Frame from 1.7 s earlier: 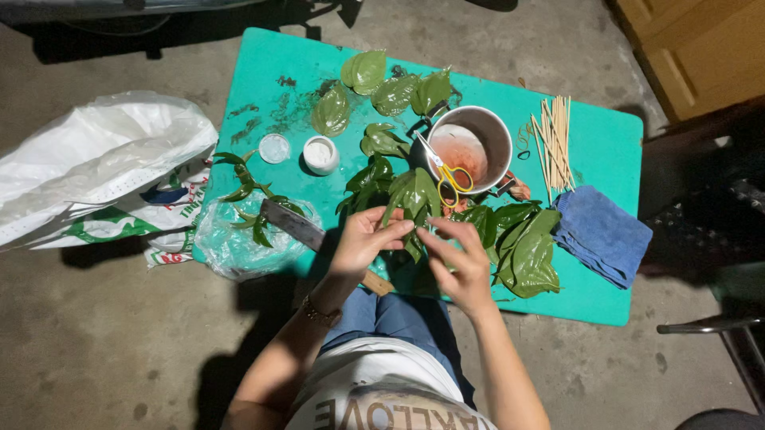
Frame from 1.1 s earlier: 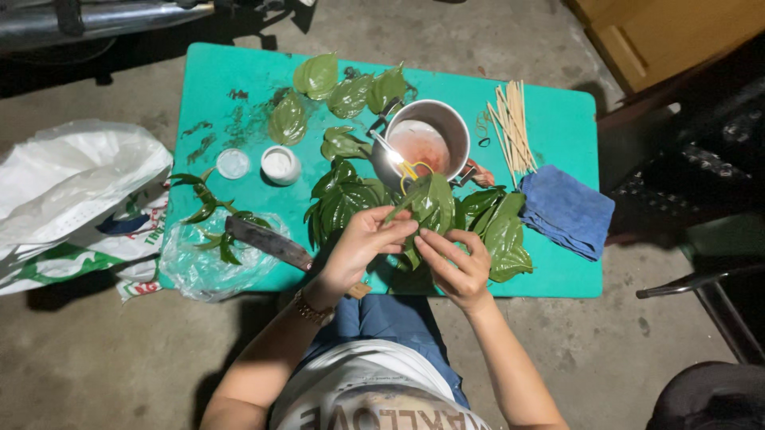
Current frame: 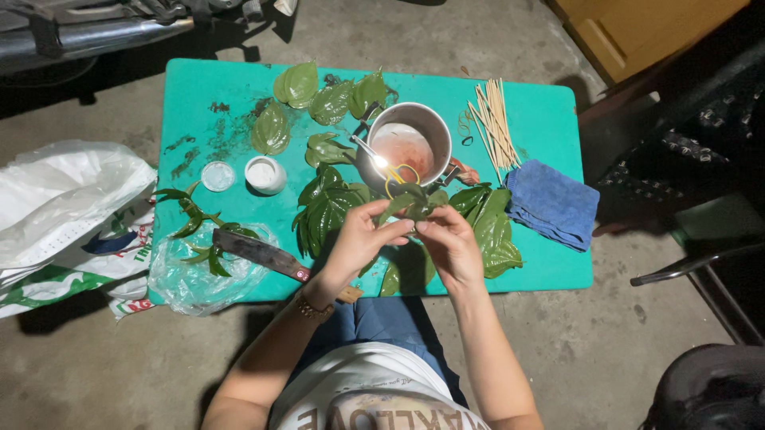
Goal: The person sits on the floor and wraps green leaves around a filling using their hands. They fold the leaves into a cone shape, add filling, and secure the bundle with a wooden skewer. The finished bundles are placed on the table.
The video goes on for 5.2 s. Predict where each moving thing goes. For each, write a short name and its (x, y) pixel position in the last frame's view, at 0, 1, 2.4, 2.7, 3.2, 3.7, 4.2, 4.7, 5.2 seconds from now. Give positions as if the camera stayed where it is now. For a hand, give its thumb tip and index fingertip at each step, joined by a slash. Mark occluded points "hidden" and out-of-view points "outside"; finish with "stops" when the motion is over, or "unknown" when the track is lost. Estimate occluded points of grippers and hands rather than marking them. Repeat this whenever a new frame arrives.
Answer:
folded green betel leaf bundle: (412, 204) (404, 203) (393, 213) (395, 224) (381, 218) (374, 215) (359, 220) (351, 216) (282, 250)
left hand: (406, 225)/(411, 210) (403, 229)/(406, 217) (397, 235)/(397, 209) (392, 239)/(397, 221) (393, 228)/(392, 217) (383, 225)/(388, 217) (368, 217)/(368, 211) (358, 223)/(365, 220) (282, 254)/(281, 243)
right hand: (423, 227)/(425, 213) (419, 220)/(421, 216) (416, 219)/(414, 213) (412, 225)/(407, 216) (409, 217)/(404, 210) (395, 224)/(396, 213) (380, 234)/(382, 218) (362, 238)/(368, 218) (302, 246)/(297, 242)

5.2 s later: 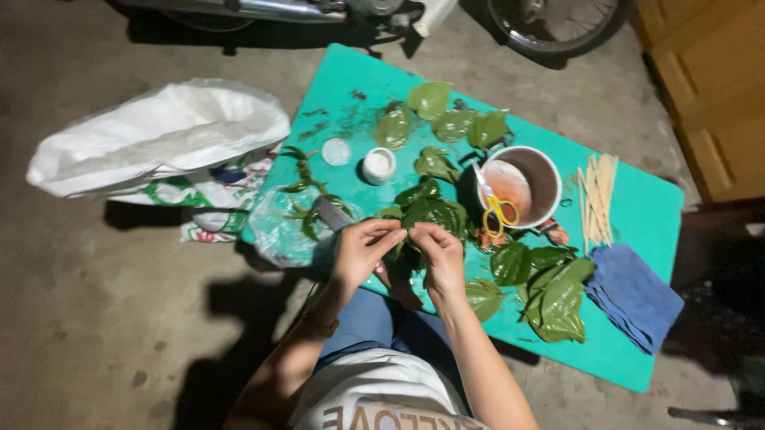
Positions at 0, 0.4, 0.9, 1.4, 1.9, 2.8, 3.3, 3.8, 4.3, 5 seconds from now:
folded green betel leaf bundle: (398, 229) (340, 237) (329, 198) (335, 196) (334, 197) (335, 198) (330, 205) (334, 209) (334, 210) (340, 227)
knife with wooden handle: (337, 220) (337, 220) (384, 239) (380, 243) (381, 244) (382, 241) (385, 235) (380, 228) (370, 217) (340, 171)
left hand: (402, 233)/(401, 223) (350, 246)/(347, 239) (323, 197)/(324, 192) (328, 201)/(329, 198) (333, 203)/(330, 199) (336, 208)/(331, 203) (335, 207)/(334, 205) (341, 216)/(340, 212) (340, 221)/(339, 216) (332, 231)/(332, 226)
right hand: (414, 233)/(412, 228) (359, 247)/(361, 242) (377, 264)/(390, 250) (384, 268)/(391, 252) (389, 273)/(395, 254) (399, 276)/(404, 254) (405, 278)/(409, 254) (396, 262)/(407, 251) (387, 259)/(397, 247) (356, 218)/(353, 207)

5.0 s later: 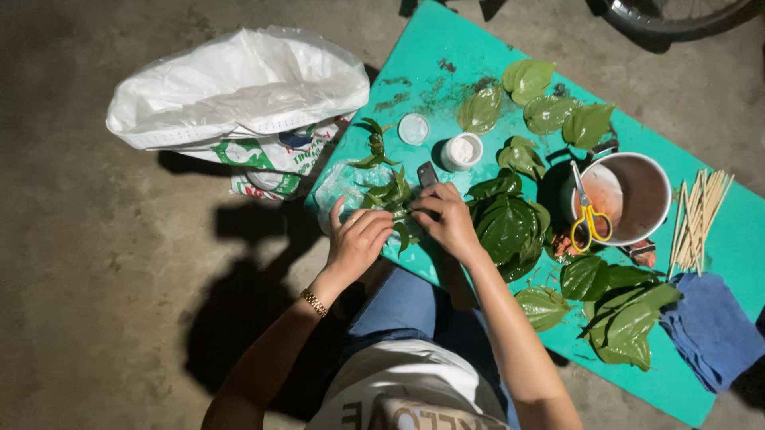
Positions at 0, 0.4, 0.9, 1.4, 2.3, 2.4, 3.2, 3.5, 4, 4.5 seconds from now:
folded green betel leaf bundle: (398, 227) (394, 227) (339, 206) (421, 270) (445, 293) (445, 291) (438, 263) (441, 252) (442, 254) (450, 252)
left hand: (389, 231)/(390, 226) (387, 232)/(386, 226) (341, 213)/(339, 203) (408, 266)/(415, 253) (432, 293)/(438, 281) (429, 291)/(436, 278) (421, 269)/(426, 256) (419, 263)/(423, 252) (425, 260)/(431, 250) (434, 276)/(440, 264)
right hand: (415, 219)/(414, 207) (406, 225)/(400, 210) (404, 222)/(404, 208) (436, 243)/(440, 228) (450, 266)/(453, 247) (449, 260)/(454, 246) (440, 261)/(431, 244) (441, 251)/(442, 233) (443, 253)/(441, 237) (457, 242)/(457, 232)

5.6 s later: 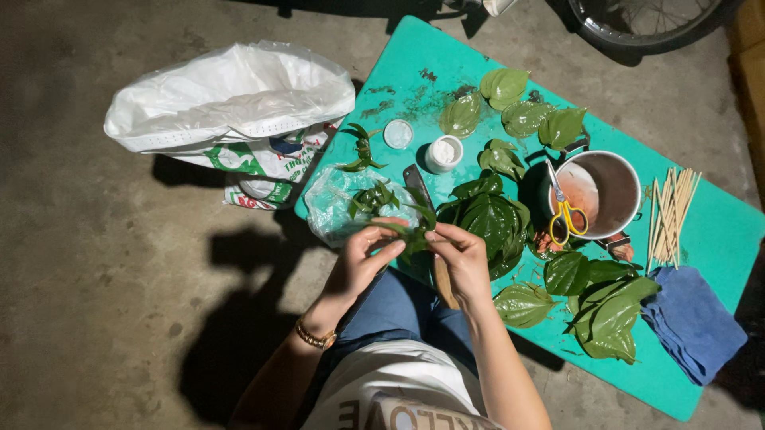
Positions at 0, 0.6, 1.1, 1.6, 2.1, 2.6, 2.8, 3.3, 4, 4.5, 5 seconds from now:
folded green betel leaf bundle: (412, 234) (417, 237) (418, 238) (442, 240) (420, 219) (396, 216) (401, 216) (430, 226) (456, 244) (455, 250) (454, 250)
yellow-handled scissors: (563, 207) (563, 207) (563, 207) (563, 207) (563, 207) (542, 216) (515, 239) stops
left hand: (399, 247)/(406, 236) (409, 241)/(403, 231) (409, 238)/(411, 231) (433, 237)/(434, 231) (419, 232)/(424, 231) (390, 229)/(391, 233) (397, 228)/(399, 228) (426, 235)/(427, 227) (357, 202)/(348, 184) (383, 218)/(363, 197) (379, 207)/(375, 201)
right hand: (430, 239)/(430, 224) (427, 243)/(424, 235) (430, 240)/(427, 235) (456, 235)/(449, 232) (587, 194)/(594, 189) (565, 194)/(562, 185) (580, 183)/(599, 178) (444, 252)/(443, 235) (471, 254)/(473, 249) (474, 258)/(478, 255) (476, 260)/(478, 259)

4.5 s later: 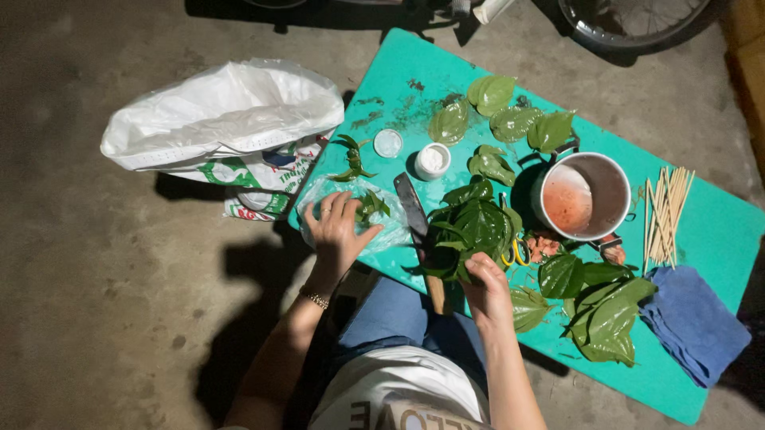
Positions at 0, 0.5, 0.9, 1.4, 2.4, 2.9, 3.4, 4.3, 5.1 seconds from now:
folded green betel leaf bundle: (452, 256) (451, 256) (447, 254) (474, 255) (489, 264) (487, 265) (484, 276) (462, 260) (453, 257)
cut green leaf piece: (368, 207) (375, 210) (421, 226) (466, 245) (482, 250) (482, 252) hidden hidden hidden
left hand: (379, 227)/(357, 207) (373, 216)/(368, 210) (414, 234)/(403, 222) (440, 254)/(446, 246) (461, 265)/(464, 249) (459, 261)/(455, 257) stops
right hand: (471, 264)/(475, 260) (472, 265)/(475, 264) (464, 255)/(438, 231) (499, 261)/(475, 233) (513, 275)/(488, 245) (511, 277)/(487, 247) (505, 284)/(483, 255) (472, 272)/(475, 266) (462, 263)/(467, 254)

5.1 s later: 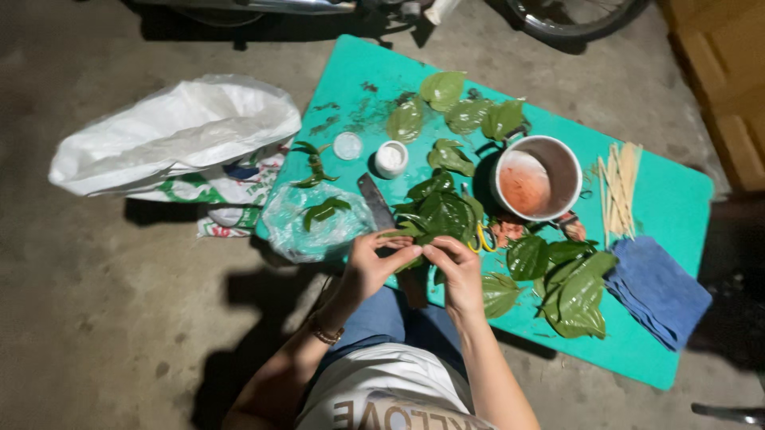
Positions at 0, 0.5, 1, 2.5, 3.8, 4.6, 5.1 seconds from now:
folded green betel leaf bundle: (417, 245) (434, 244) (428, 245) (459, 259) (445, 254) (461, 246) (448, 248)
cut green leaf piece: (324, 210) (330, 208) (358, 204) (436, 231) hidden hidden hidden
left hand: (417, 250)/(415, 240) (329, 217)/(323, 198) (350, 211)/(357, 197) (436, 257)/(439, 244) (421, 244)/(411, 217) (436, 249)/(428, 214) (438, 248)/(443, 203)
right hand: (427, 251)/(432, 241) (449, 248)/(453, 241) (448, 251)/(440, 243) (486, 265)/(473, 248) (461, 260)/(463, 255) (481, 252)/(482, 245) (458, 265)/(457, 259)

